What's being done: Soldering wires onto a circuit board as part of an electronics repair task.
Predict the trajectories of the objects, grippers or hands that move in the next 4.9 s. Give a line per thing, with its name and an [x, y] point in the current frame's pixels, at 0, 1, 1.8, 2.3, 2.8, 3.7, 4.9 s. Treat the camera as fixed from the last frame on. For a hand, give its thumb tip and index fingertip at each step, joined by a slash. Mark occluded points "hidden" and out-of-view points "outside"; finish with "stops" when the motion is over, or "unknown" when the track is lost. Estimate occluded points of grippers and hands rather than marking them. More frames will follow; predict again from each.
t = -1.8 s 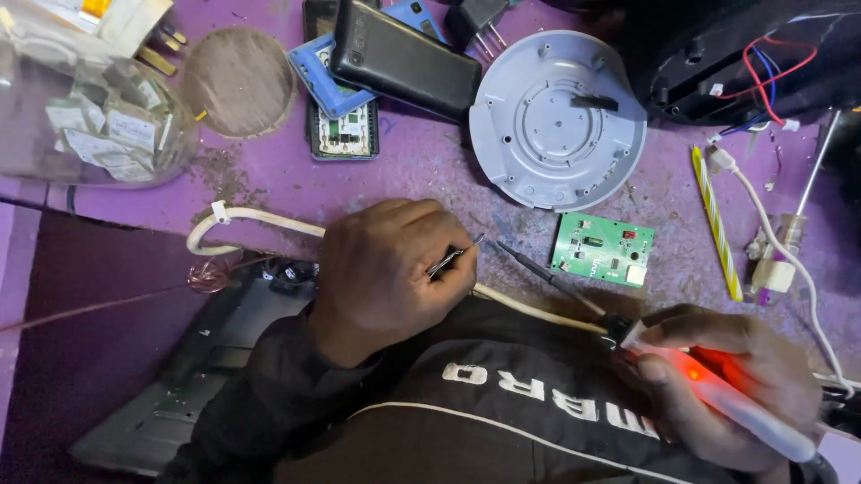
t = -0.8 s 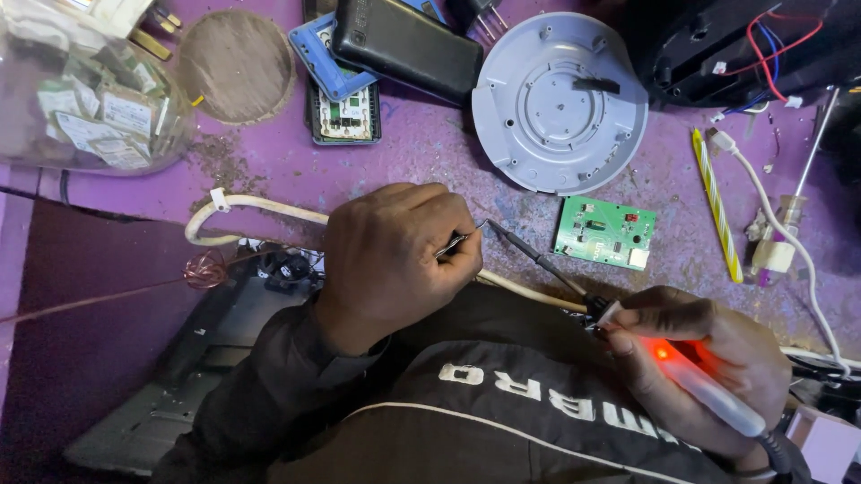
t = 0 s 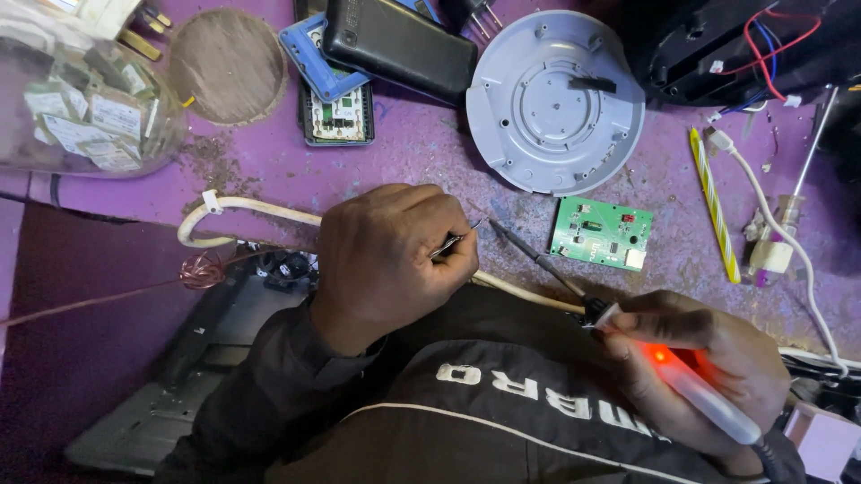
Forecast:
soldering iron with glowing handle: [619, 324] [613, 323] [647, 291] [650, 289] [654, 284] stops
left hand: [454, 224]/[439, 247] [453, 223]/[437, 248] [457, 221]/[446, 245] [461, 221]/[452, 243] [460, 220]/[455, 242] stops
right hand: [615, 346]/[611, 332] [610, 340]/[613, 317] [674, 286]/[661, 283] [681, 280]/[665, 276] [683, 274]/[670, 277] [687, 270]/[673, 273] [689, 270]/[673, 271]

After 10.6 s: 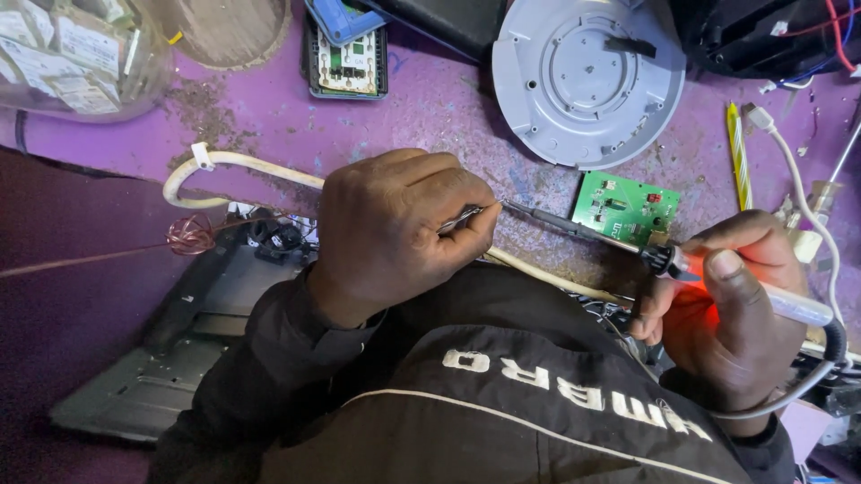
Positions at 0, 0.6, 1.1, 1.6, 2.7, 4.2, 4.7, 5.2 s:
soldering iron with glowing handle: [682, 265] [682, 265] [681, 264] [682, 264] [702, 253] outside outside outside
bent piece of solder wire: [461, 218] [460, 219] [460, 218] [461, 218] [468, 196] [480, 193] hidden hidden
green circuit board: [626, 210] [626, 210] [626, 210] [626, 210] [626, 210] [626, 210] [626, 210] [655, 222]
left hand: [483, 184]/[475, 210] [484, 186]/[477, 209] [485, 186]/[475, 209] [483, 185]/[474, 210] [451, 185]/[458, 186] [471, 195]/[478, 187] [650, 236]/[629, 244] [719, 251]/[663, 241]
right hand: [717, 252]/[702, 255] [716, 252]/[700, 255] [714, 250]/[697, 256] [716, 250]/[697, 255] [747, 242]/[716, 242] [833, 193]/[789, 216] outside outside

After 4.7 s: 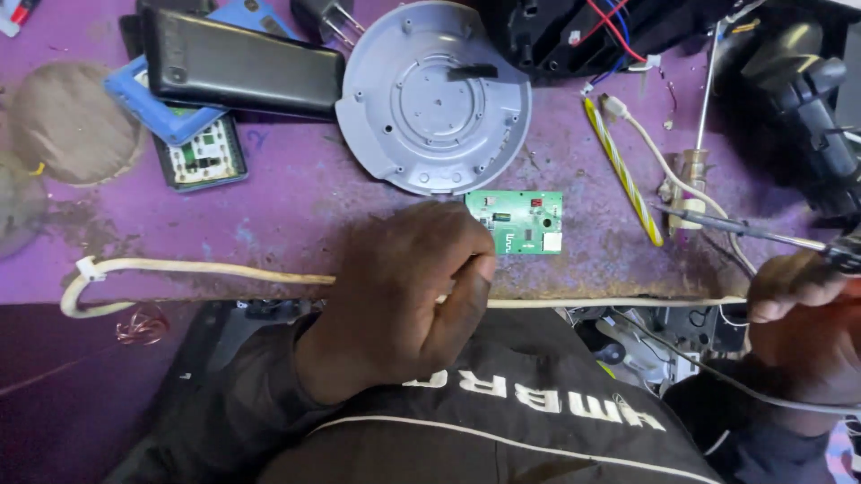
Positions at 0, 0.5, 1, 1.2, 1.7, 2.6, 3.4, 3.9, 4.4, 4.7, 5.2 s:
soldering iron with glowing handle: [848, 255] [782, 250] [775, 239] [774, 240] [759, 252] [747, 250] [743, 252] [743, 258] [740, 262] [739, 268] [738, 271]
green circuit board: [517, 222] [537, 229] [546, 233] stops
left hand: [487, 261]/[481, 269] [571, 254]/[528, 253] [568, 258]/[544, 258] [562, 249]/[538, 255] [569, 237]/[550, 233] [567, 217]/[569, 220] [564, 223]/[565, 223] stops
right hand: outside/[816, 296] [837, 246]/[795, 234] [829, 243]/[760, 243] [824, 236]/[787, 222] [809, 243]/[784, 237] [803, 240]/[772, 234] [793, 244]/[769, 230] [786, 255]/[769, 239] [778, 264]/[769, 249] [775, 271]/[769, 263] [774, 276]/[769, 263]

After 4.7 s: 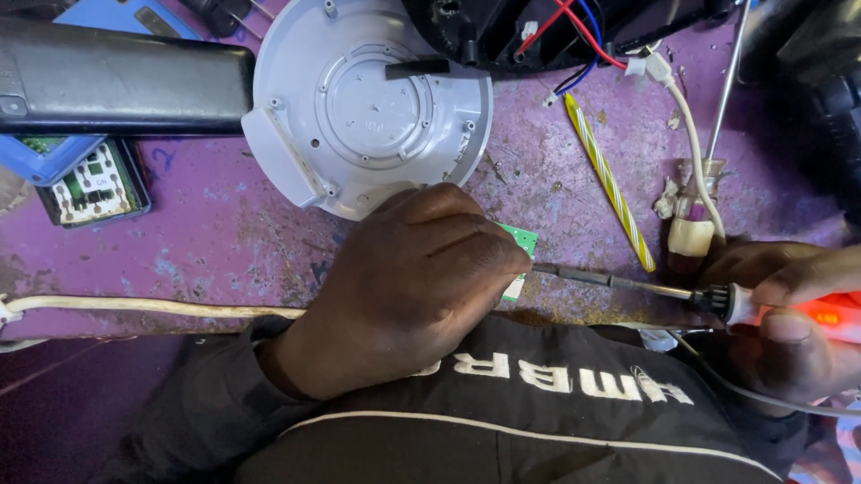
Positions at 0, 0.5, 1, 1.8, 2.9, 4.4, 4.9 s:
soldering iron with glowing handle: [740, 305] [739, 307] [741, 308] [734, 315] [787, 247] outside [854, 296]
left hand: [516, 256]/[517, 260] [518, 256]/[516, 261] [521, 254]/[516, 262] [519, 257]/[514, 263] [236, 240]/[244, 238] [498, 224]/[546, 162] [522, 231]/[532, 201]
right hand: [783, 318]/[779, 300] [782, 322]/[779, 300] [787, 326]/[777, 302] [776, 334]/[764, 310] [739, 241]/[750, 240] outside outside/[798, 320]

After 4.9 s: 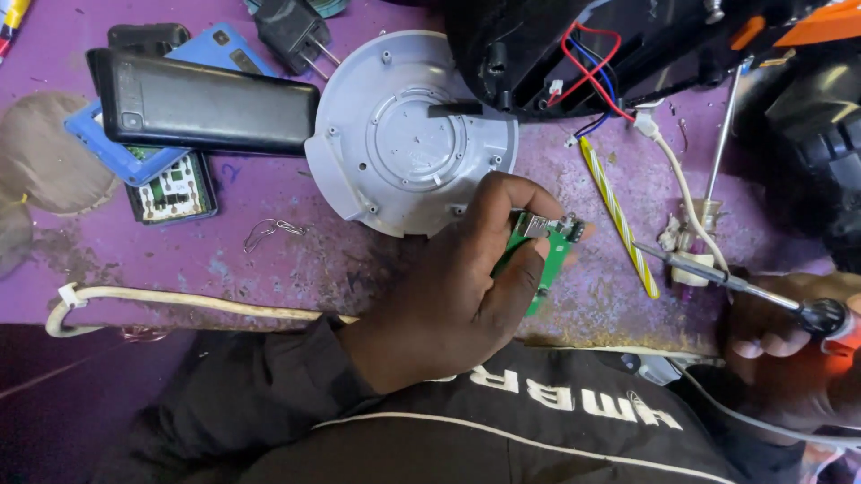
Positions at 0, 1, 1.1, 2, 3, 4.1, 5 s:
soldering iron with glowing handle: [837, 323] [801, 300] [800, 298] [803, 309] outside outside outside
green circuit board: [543, 262] [563, 268] [561, 268] [566, 268] [633, 293] [657, 295] [660, 294]
left hand: [541, 245]/[550, 222] [563, 354]/[539, 231] [559, 352]/[532, 221] [566, 323]/[527, 206] [603, 396]/[584, 216] [614, 376]/[613, 73] [608, 361]/[609, 83]
right hand: outside/[789, 346] outside/[803, 280] [852, 335]/[766, 311] [844, 354]/[763, 338] [674, 424]/[808, 412] [816, 323]/[718, 270] [728, 397]/[844, 331]

